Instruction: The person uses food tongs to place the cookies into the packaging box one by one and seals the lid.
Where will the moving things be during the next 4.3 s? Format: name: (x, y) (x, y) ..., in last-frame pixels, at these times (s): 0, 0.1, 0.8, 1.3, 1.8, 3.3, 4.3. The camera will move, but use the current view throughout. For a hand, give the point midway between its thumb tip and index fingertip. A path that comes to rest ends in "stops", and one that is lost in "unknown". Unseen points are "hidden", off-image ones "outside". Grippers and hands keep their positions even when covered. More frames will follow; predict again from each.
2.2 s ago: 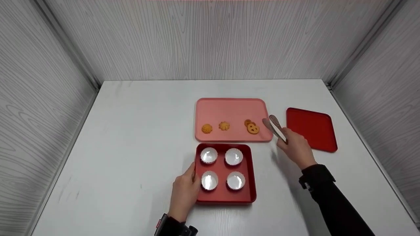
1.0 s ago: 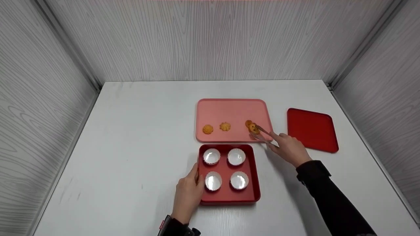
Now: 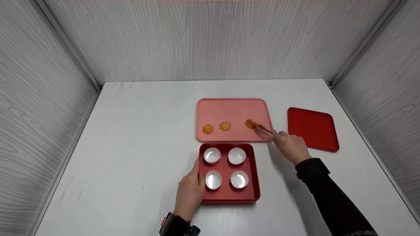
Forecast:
metal food tongs: (265, 132) (265, 132) (266, 133) (260, 140) (254, 154) (251, 158) (256, 141)
pretzel-shaped cookie: (254, 125) (254, 125) (252, 125) (246, 131) (239, 146) (233, 158) (233, 159)
right hand: (269, 134) (268, 134) (267, 135) (263, 142) (258, 156) (253, 162) (259, 144)

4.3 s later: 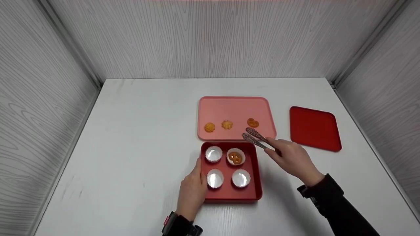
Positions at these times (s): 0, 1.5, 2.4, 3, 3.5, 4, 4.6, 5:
metal food tongs: (259, 140) (268, 131) (264, 128) (263, 127) (263, 127) (264, 125) (261, 123) (253, 126)
brown chocolate chip cookie: (253, 123) (253, 123) (253, 123) (253, 122) (253, 122) (253, 119) (249, 116) (241, 119)
right hand: (262, 143) (267, 133) (264, 129) (263, 129) (263, 130) (264, 127) (262, 126) (256, 129)

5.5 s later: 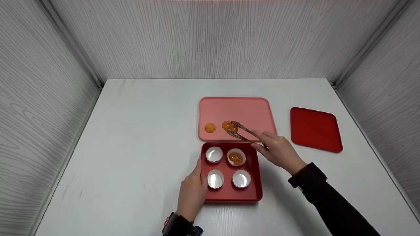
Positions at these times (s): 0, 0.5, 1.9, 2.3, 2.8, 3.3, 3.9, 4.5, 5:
metal food tongs: (243, 133) (231, 148) (227, 155) (227, 155) (226, 155) (227, 154) (232, 146) (243, 135) (243, 132)
brown chocolate chip cookie: (232, 127) (219, 144) (214, 152) (214, 152) (213, 156) stops
right hand: (248, 137) (237, 149) (230, 155) (230, 155) (230, 156) (231, 155) (237, 148) (246, 138) (246, 134)

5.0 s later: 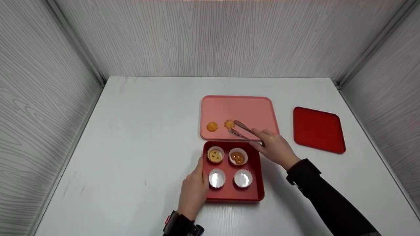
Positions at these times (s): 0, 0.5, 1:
right hand: (248, 134) (243, 129) (241, 128)

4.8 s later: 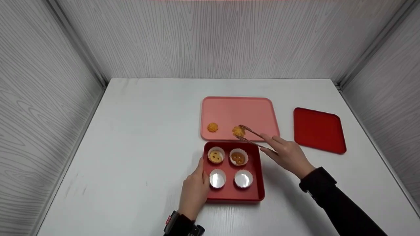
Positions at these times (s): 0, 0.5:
metal food tongs: (253, 138) (260, 149)
flower-shaped butter cookie: (239, 132) (243, 143)
right hand: (258, 141) (263, 150)

